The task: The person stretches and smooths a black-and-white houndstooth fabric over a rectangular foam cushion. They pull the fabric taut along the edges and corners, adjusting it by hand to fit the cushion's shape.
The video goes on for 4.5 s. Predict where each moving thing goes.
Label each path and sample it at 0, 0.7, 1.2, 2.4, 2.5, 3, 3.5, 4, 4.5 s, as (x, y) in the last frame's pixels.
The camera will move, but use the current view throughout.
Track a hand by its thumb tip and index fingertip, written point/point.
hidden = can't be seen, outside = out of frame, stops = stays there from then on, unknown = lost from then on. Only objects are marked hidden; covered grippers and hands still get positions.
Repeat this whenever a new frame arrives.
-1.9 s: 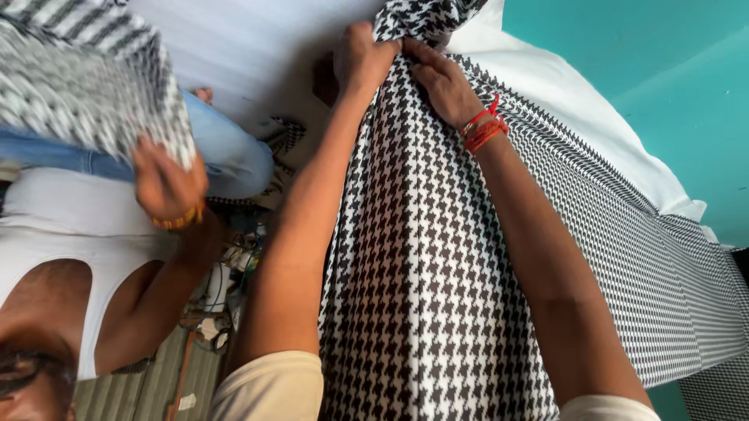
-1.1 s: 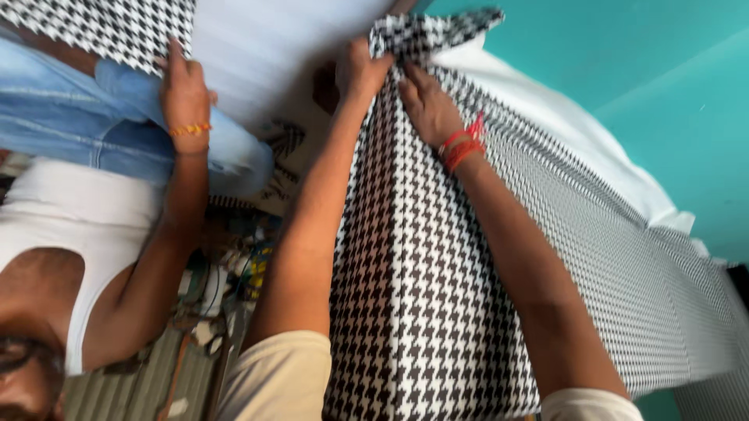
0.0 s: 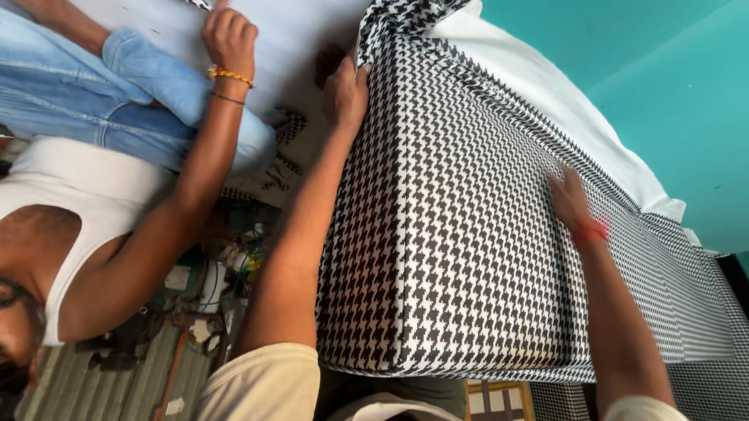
houndstooth fabric cover on foam cushion: (509, 228) (502, 230) (497, 227) (429, 270) (422, 266) (402, 283) (377, 310) (369, 320) (385, 299)
left hand: (368, 62)/(356, 65) (367, 63)/(363, 69) (366, 63)/(359, 67) (364, 158)/(349, 160) (344, 182)/(331, 187) (343, 221)/(359, 224) (320, 286)/(345, 278) (352, 352)/(346, 343) (359, 332)/(359, 329)
right hand: (551, 172)/(559, 153) (371, 136)/(372, 100) (496, 202)/(505, 178) (375, 368)/(379, 285) (378, 365)/(382, 285) (382, 355)/(385, 280) (379, 366)/(391, 285) (356, 387)/(403, 313) (347, 375)/(406, 377)

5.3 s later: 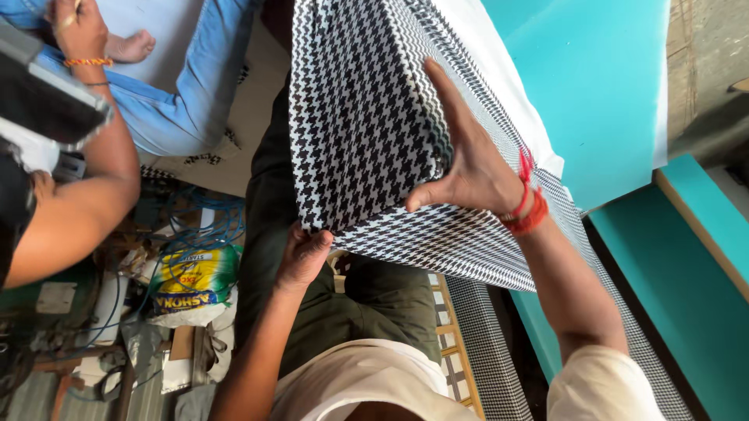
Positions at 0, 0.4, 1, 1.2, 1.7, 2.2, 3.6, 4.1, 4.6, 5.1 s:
houndstooth fabric cover on foam cushion: (415, 152) (411, 158) (401, 168) (400, 170) (396, 173) (399, 175) (398, 170) (407, 165) (399, 155) (400, 146)
left hand: (328, 237)/(337, 211) (333, 219)/(324, 240) (356, 244)/(354, 224) (355, 249)/(353, 226) (345, 256)/(349, 233) (355, 241)/(352, 220) (348, 228)/(354, 224) (320, 219)/(342, 221) (338, 172)/(333, 172) (323, 173)/(336, 174)
right hand: (413, 217)/(436, 74) (436, 234)/(475, 126) (440, 233)/(475, 137) (441, 234)/(471, 144) (437, 236)/(469, 150) (437, 236)/(467, 147) (438, 235)/(486, 138) (395, 237)/(370, 229) (382, 244)/(355, 240) (378, 244)/(348, 240)

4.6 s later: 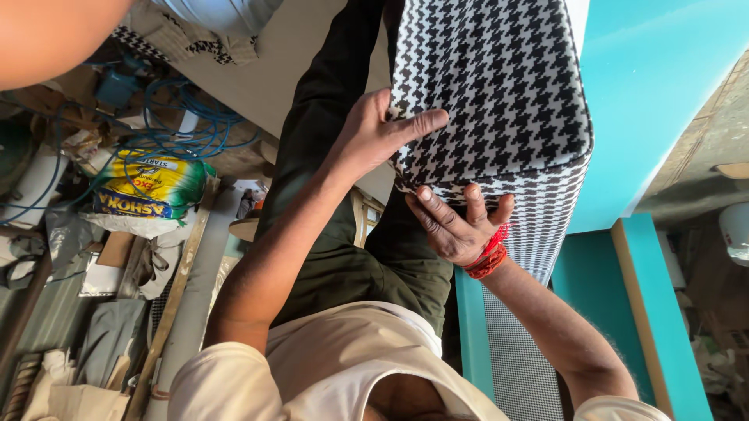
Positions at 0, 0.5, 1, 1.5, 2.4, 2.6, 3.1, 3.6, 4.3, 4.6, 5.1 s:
houndstooth fabric cover on foam cushion: (497, 123) (500, 114) (520, 137) (570, 165) (557, 190) (558, 190) (539, 201) (479, 211) (467, 218) (458, 212) (462, 206)
left hand: (434, 119)/(416, 117) (406, 114)/(414, 120) (380, 92)/(391, 91) (583, 206)/(612, 98) (542, 67)/(520, 13) (538, 135)/(535, 52) (526, 208)/(553, 154) (435, 229)/(480, 233) (405, 250)/(458, 229) (399, 247)/(451, 231) (404, 215)/(438, 236)
right hand: (434, 208)/(409, 196) (433, 207)/(407, 194) (416, 214)/(402, 197) (392, 215)/(385, 205) (403, 204)/(399, 184) (391, 202)/(391, 178) (367, 206)/(361, 190) (403, 227)/(401, 223) (420, 238)/(420, 235) (411, 222)/(401, 233) (421, 231)/(422, 226)

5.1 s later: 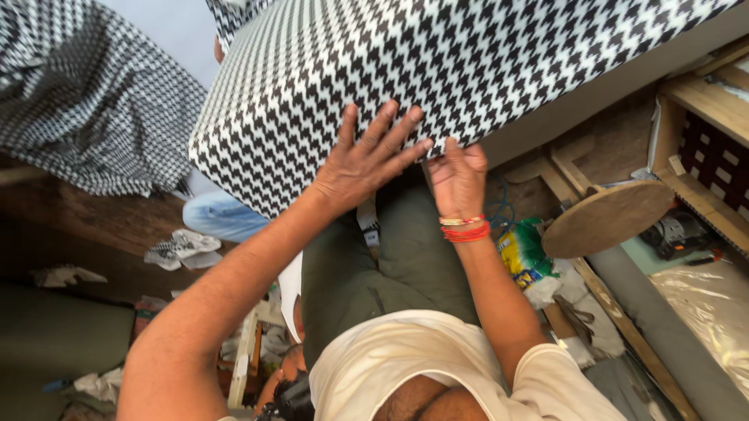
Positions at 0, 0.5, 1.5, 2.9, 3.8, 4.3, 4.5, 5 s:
houndstooth fabric cover on foam cushion: (433, 70) (446, 46) outside outside outside outside outside outside
left hand: (397, 164)/(430, 134) (389, 148)/(357, 75) outside outside outside outside outside outside
right hand: (454, 138)/(456, 131) (523, 91)/(519, 78) outside outside outside outside outside outside

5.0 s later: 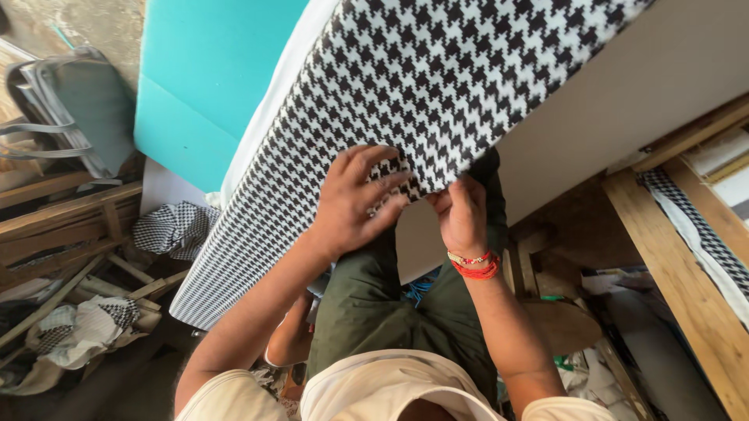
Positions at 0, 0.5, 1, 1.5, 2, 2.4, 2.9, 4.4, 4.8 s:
houndstooth fabric cover on foam cushion: (363, 117) (356, 114) (374, 76) (406, 60) outside outside hidden hidden hidden
left hand: (399, 201)/(402, 171) (422, 125)/(389, 59) (496, 40)/outside (361, 79)/(308, 47) (286, 32)/(304, 32) outside unknown
right hand: (460, 169)/(430, 165) (423, 159)/(421, 157) (516, 94)/(553, 68) outside unknown

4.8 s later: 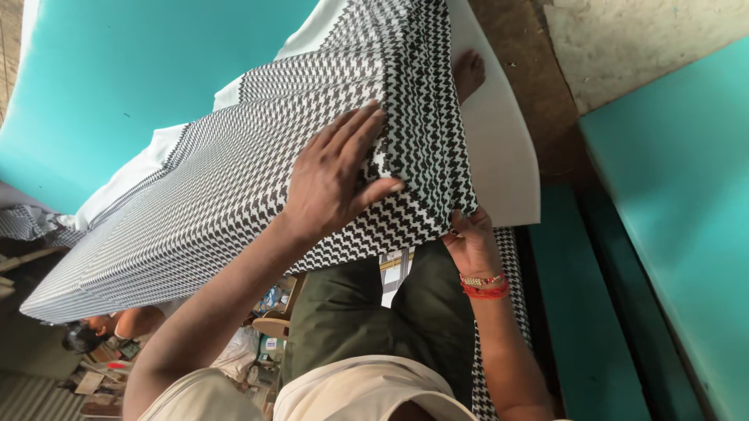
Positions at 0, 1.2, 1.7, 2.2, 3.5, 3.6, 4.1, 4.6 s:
houndstooth fabric cover on foam cushion: (269, 193) hidden hidden (310, 144) (285, 153) stops

